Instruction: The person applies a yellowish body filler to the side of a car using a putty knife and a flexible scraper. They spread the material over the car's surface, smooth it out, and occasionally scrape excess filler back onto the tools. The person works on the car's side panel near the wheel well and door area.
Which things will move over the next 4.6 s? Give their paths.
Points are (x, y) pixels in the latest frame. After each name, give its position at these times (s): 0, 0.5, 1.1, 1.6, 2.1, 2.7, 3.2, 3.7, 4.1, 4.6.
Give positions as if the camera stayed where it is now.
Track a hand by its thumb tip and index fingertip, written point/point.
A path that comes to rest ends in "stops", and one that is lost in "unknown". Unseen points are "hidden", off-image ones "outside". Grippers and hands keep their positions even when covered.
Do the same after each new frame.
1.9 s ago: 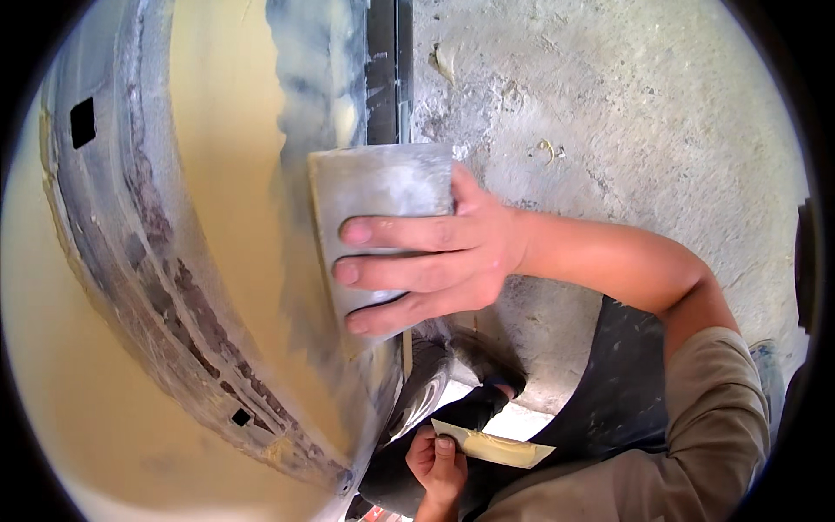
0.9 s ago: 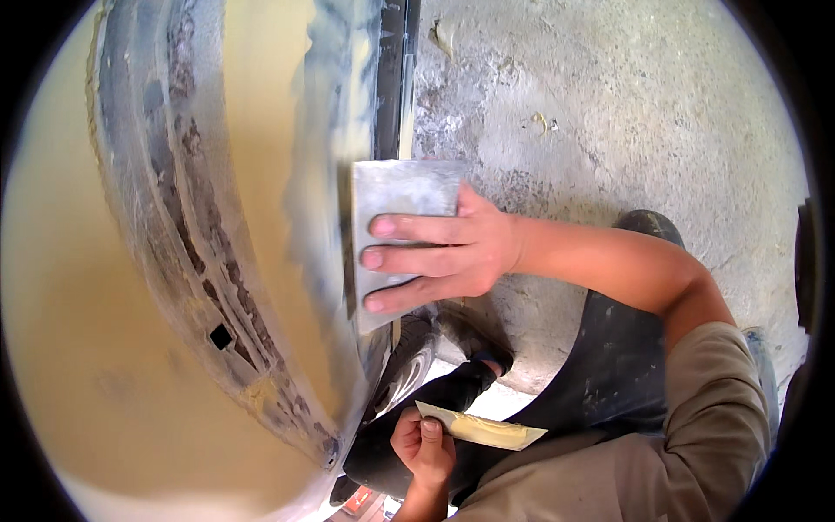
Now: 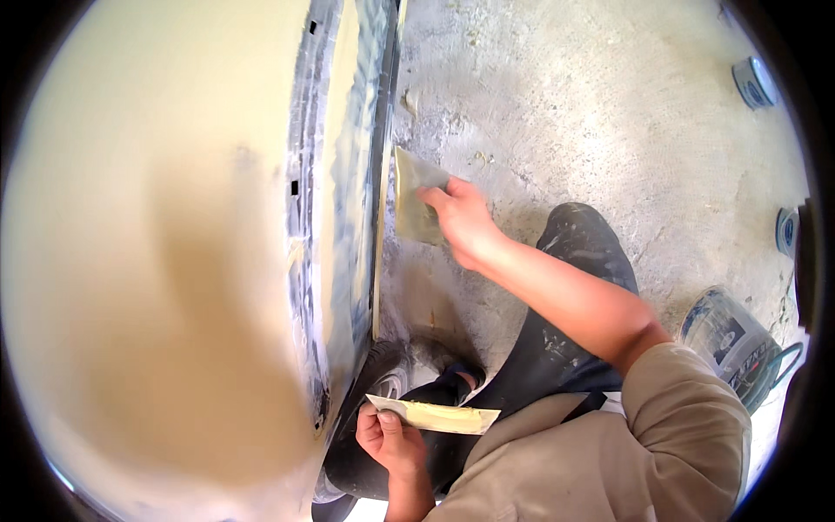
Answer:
wide metal scraper: (420, 198) (385, 185) (401, 162) (392, 140) (378, 113) (399, 101) (412, 45) (390, 28) (414, 22) (416, 13)
metal putty knife loaded with yellow filler: (433, 416) (405, 455) (377, 475) (364, 492) (353, 491) hidden hidden hidden hidden hidden
left hand: (383, 414)/(386, 406) (360, 459)/(362, 448) (342, 475)/(346, 471) (337, 482)/(338, 466) (342, 482)/(340, 475) (347, 474)/(329, 465) (332, 484)/(322, 471) (344, 469)/(337, 458) (345, 463)/(341, 456) (346, 463)/(344, 458)
right hand: (423, 192)/(412, 187) (384, 166)/(386, 156) (403, 142)/(401, 137) (400, 122)/(398, 118) (387, 81)/(385, 83) (402, 77)/(407, 73) (412, 26)/(413, 24) (389, 1)/(391, 1) outside outside

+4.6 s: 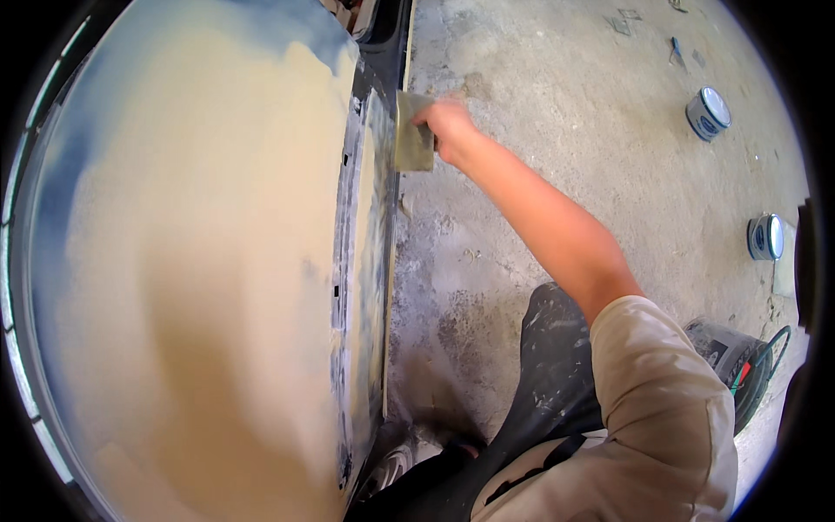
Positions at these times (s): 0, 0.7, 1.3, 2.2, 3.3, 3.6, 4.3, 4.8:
wide metal scraper: (415, 132) (393, 150) (501, 273) outside outside outside outside outside
right hand: (413, 116)/(412, 114) (390, 131)/(391, 128) (517, 244)/(505, 241) outside outside outside outside outside

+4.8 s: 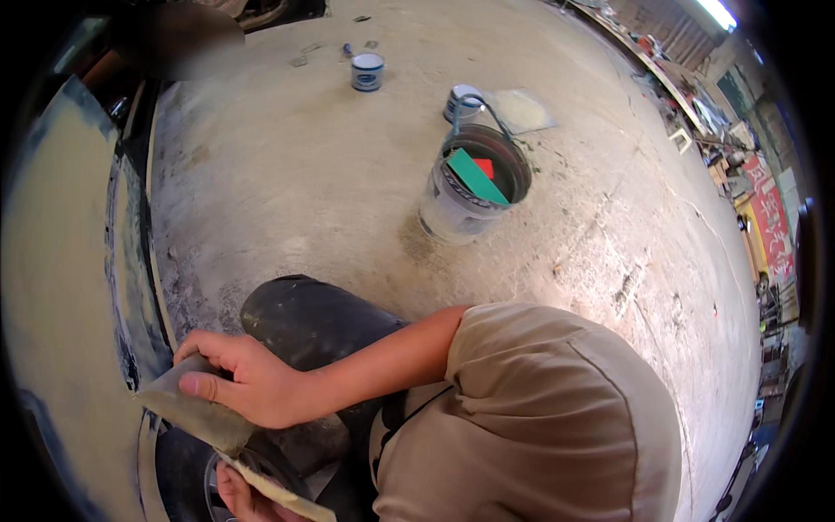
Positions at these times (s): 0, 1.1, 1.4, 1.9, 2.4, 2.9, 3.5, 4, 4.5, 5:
wide metal scraper: (196, 405) (533, 419) (508, 306) (493, 302) (501, 332) (483, 384) (474, 426) (479, 481) outside outside
metal putty knife loaded with yellow filler: (277, 491) (467, 471) (466, 387) (460, 418) outside outside outside (668, 497) outside outside
left hand: (233, 476)/(226, 458) (456, 415)/(449, 400) (447, 346)/(446, 335) (429, 397)/(418, 378) outside outside outside (674, 511)/(668, 517) outside outside
right hand: (191, 388)/(189, 374) (540, 403)/(516, 380) (514, 286)/(504, 284) (489, 280)/(490, 278) (479, 318)/(476, 321) (461, 388)/(451, 386) (444, 433)/(439, 432) (456, 495)/(451, 497) outside outside

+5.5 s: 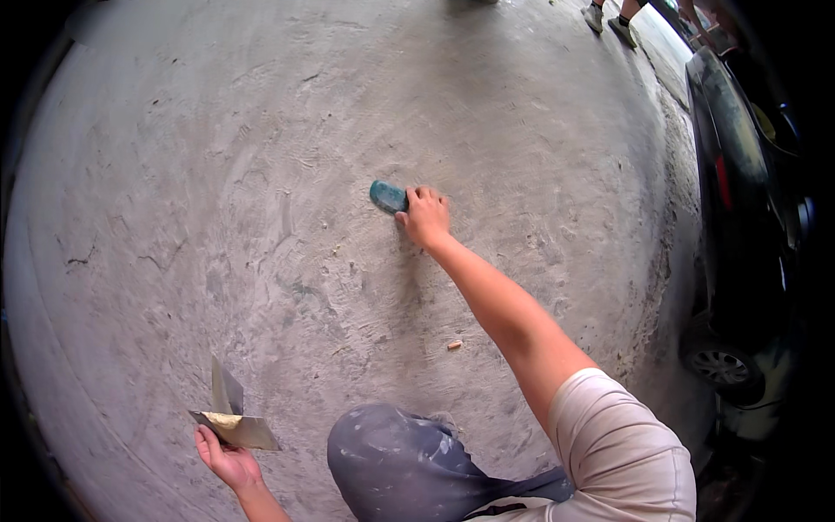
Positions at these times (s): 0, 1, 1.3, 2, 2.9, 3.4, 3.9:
wide metal scraper: (226, 389) hidden hidden (733, 433) (729, 412) (711, 447) (724, 449)
metal putty knife loaded with yellow filler: (236, 429) hidden hidden (728, 444) (729, 412) (711, 448) (723, 453)
teal flexible spreader: (389, 197) (677, 458) (670, 490) (587, 509) hidden hidden (644, 502)
left hand: (198, 428)/(203, 417) (316, 398)/(335, 291) (735, 444)/(734, 390) (751, 431)/(751, 425) (739, 401)/(738, 398) (722, 435)/(719, 435) (735, 444)/(734, 444)
right hand: (404, 212)/(410, 195) (673, 429)/(674, 417) (664, 474)/(667, 463) (588, 500)/(583, 496) (632, 470)/(624, 466) (605, 480)/(600, 479) (642, 499)/(639, 499)

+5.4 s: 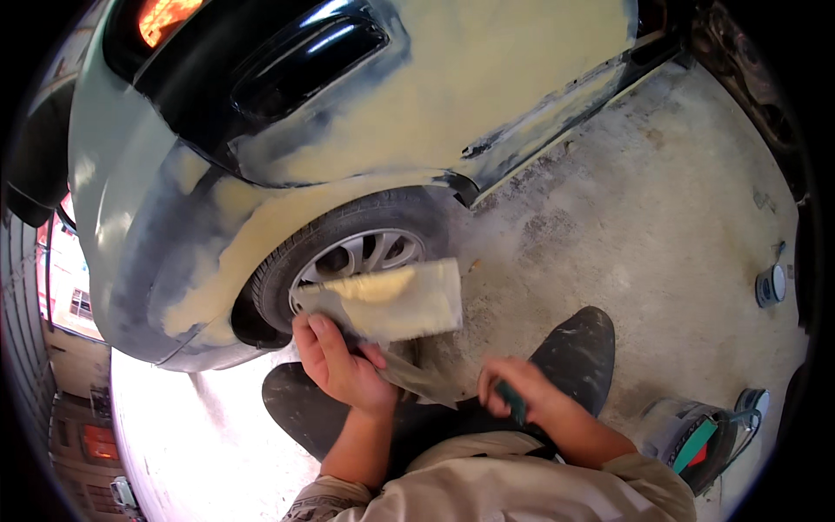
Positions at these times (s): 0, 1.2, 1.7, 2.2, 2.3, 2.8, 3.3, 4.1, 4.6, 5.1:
wide metal scraper: (417, 378) hidden (363, 353) (431, 280) (436, 279) (384, 313) hidden hidden hidden hidden
metal putty knife loaded with yellow filler: (385, 300) (433, 287) (326, 259) (459, 245) (465, 253) (390, 276) (383, 288) (384, 297) (385, 298) (371, 306)
teal flexible spreader: (511, 399) (470, 321) (532, 233) (579, 189) (584, 196) (582, 170) (587, 129) (583, 126) (574, 134) (564, 143)
left hand: (312, 321)/(332, 310) (391, 349)/(392, 321) (262, 281)/(285, 283) (425, 221)/(428, 229) (433, 227)/(435, 234) (365, 249)/(364, 252) (363, 266)/(361, 275) (364, 275)/(362, 284) (362, 275)/(362, 288) (349, 284)/(348, 295)
right hand: (496, 356)/(490, 384) (451, 350)/(451, 324) (554, 237)/(545, 216) (588, 195)/(589, 185) (592, 199)/(594, 193) (584, 172)/(591, 163) (587, 131)/(590, 122) (584, 129)/(584, 119) (576, 136)/(575, 126) (565, 144)/(567, 134)

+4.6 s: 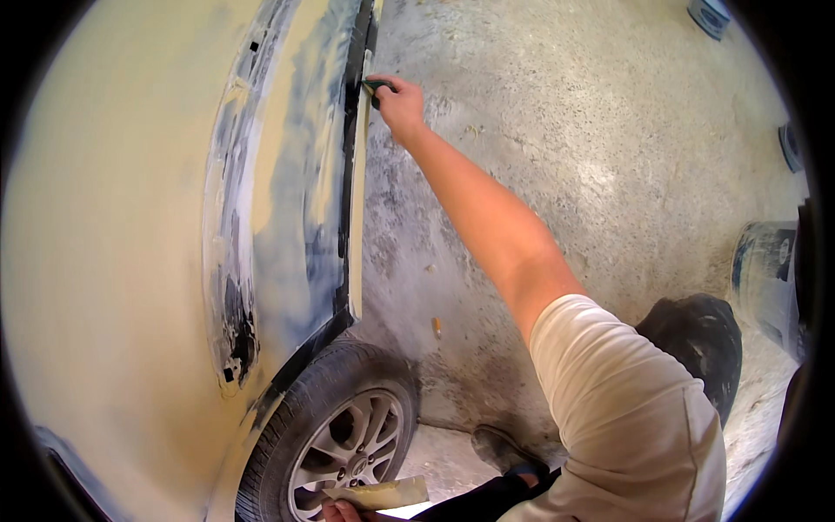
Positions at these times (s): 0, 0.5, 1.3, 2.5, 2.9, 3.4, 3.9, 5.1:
wide metal scraper: hidden hidden outside (398, 510) hidden hidden hidden outside
metal putty knife loaded with yellow filler: (378, 493) (376, 506) (377, 515) (389, 482) (409, 461) (415, 474) (412, 482) (402, 513)
teal flexible spreader: (377, 90) (378, 113) (374, 152) (373, 270) (404, 69) (379, 56) (381, 73) (379, 164)
left hand: (337, 501)/(350, 507) (337, 510)/(348, 515) (340, 519)/outside (344, 483)/(354, 486) (365, 460)/(374, 470) (375, 473)/(385, 489) (370, 482)/(380, 494) (361, 516)/(367, 516)
right hand: (382, 91)/(369, 81) (379, 114)/(369, 101) (376, 157)/(368, 141) (380, 273)/(366, 257) (403, 78)/(394, 65) (383, 54)/(369, 48) (382, 64)/(371, 62) (381, 156)/(370, 151)

